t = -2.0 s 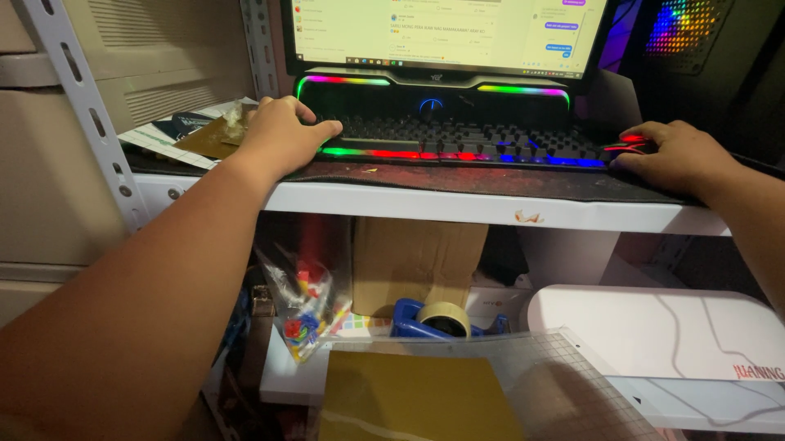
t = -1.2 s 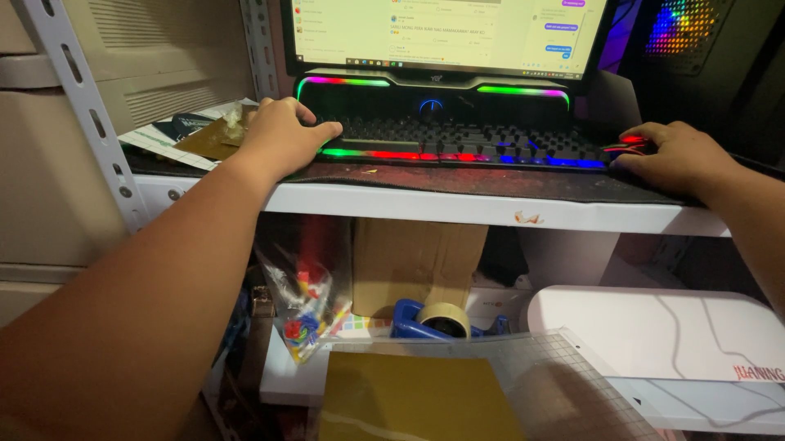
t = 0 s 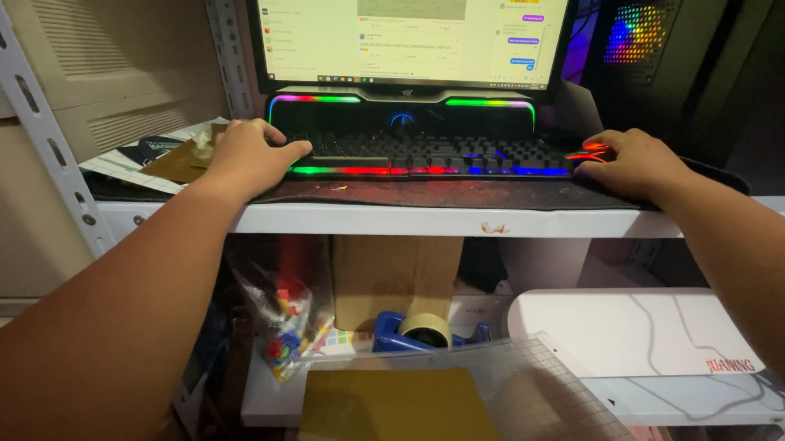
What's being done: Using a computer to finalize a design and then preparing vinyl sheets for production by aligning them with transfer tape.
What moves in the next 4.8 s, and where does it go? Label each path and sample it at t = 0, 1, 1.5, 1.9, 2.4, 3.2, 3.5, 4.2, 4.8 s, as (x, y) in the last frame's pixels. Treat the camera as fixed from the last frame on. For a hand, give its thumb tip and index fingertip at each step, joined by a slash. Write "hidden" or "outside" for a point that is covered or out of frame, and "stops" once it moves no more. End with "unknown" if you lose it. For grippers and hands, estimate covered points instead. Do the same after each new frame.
right hand: (577, 169)/(586, 146) (577, 169)/(585, 144) (580, 168)/(588, 145) (581, 167)/(594, 145) (581, 166)/(604, 139) (583, 167)/(594, 139) (582, 168)/(589, 145) (582, 167)/(602, 143) (582, 167)/(600, 144)

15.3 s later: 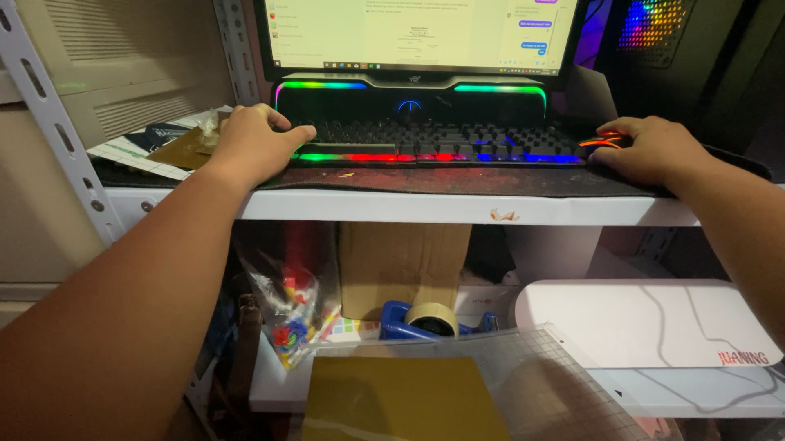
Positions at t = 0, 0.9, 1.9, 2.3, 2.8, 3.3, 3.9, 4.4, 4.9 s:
right hand: (592, 157)/(599, 133) (598, 156)/(607, 133) (599, 154)/(617, 131) (599, 154)/(616, 132) (597, 155)/(622, 130) (598, 154)/(621, 130) (596, 154)/(616, 131) (597, 153)/(617, 130) (599, 153)/(610, 132)

